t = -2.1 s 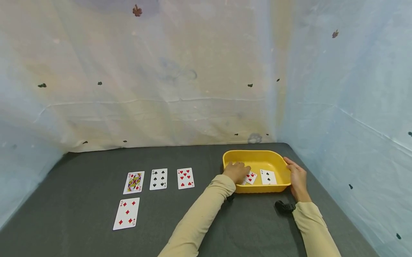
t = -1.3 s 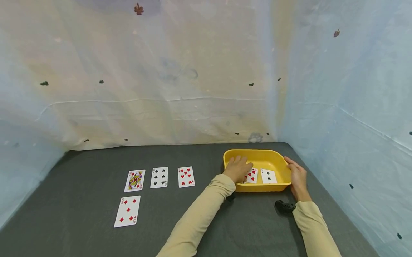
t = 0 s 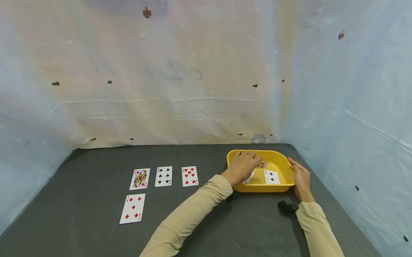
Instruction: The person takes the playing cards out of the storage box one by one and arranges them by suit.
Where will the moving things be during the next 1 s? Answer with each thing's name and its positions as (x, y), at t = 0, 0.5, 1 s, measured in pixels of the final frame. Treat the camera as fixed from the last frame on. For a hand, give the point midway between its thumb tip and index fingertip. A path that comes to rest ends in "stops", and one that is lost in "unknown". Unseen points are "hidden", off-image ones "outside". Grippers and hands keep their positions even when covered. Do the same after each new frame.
eight of hearts card: (261, 165) (258, 161) (250, 155)
left hand: (255, 163) (251, 158) (241, 155)

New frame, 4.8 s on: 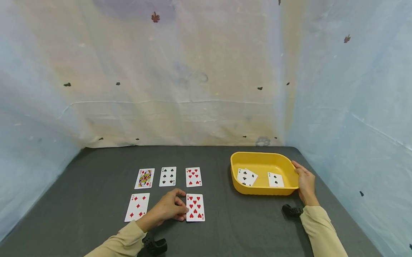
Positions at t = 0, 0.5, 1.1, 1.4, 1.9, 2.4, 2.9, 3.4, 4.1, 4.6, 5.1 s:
left hand: (185, 205) (186, 206) (186, 206) (187, 199) (194, 192) (206, 185) (219, 176) (233, 169) (246, 169) (251, 171) (248, 175)

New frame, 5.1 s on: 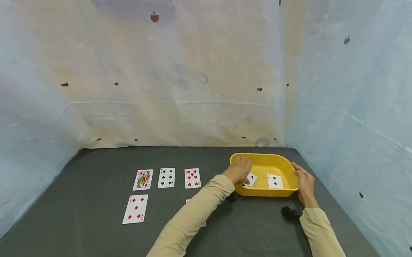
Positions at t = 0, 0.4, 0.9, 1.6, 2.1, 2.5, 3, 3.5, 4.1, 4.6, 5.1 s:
three of clubs card: (250, 181) (252, 180) (252, 180) (252, 180) (250, 178) (250, 176) (251, 172) (254, 170) (245, 163) (239, 164) (228, 164)
left hand: (247, 176) (247, 178) (247, 175) (248, 172) (248, 170) (249, 171) (250, 171) (251, 167) (244, 158) (235, 154) (224, 153)

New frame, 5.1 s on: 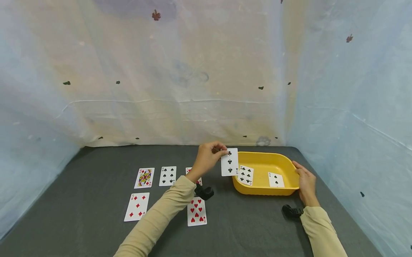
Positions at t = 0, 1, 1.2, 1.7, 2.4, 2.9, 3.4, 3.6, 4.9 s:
three of clubs card: (229, 162) (215, 169) (215, 171) (217, 176) stops
left hand: (225, 152) (209, 162) (209, 164) (210, 169) (210, 172) (211, 171) (210, 166) (213, 164) (239, 158)

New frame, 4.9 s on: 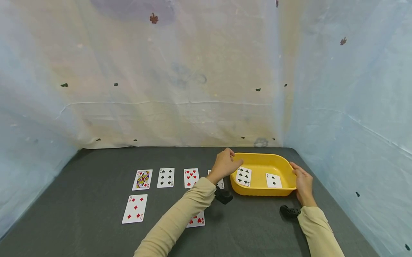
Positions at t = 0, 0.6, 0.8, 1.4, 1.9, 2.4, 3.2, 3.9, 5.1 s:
six of clubs card: (243, 176) (243, 176) (243, 176) hidden hidden hidden (259, 177) (260, 178) hidden
left hand: (237, 159) (246, 164) (249, 167) (252, 174) (248, 176) (249, 177) (252, 175) (252, 176) (260, 174)

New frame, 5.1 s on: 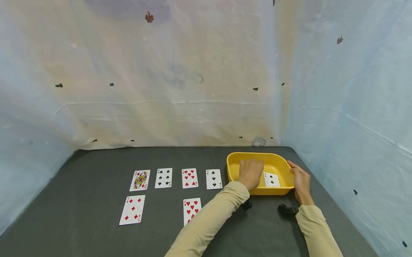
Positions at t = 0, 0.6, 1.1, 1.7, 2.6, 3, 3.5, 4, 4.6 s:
six of clubs card: hidden hidden (261, 164) (258, 160) (244, 161) (234, 166) (226, 175) (222, 184) (220, 197)
left hand: (258, 174) (261, 171) (256, 165) (253, 159) (236, 158) (224, 163) (216, 173) (212, 183) (209, 193)

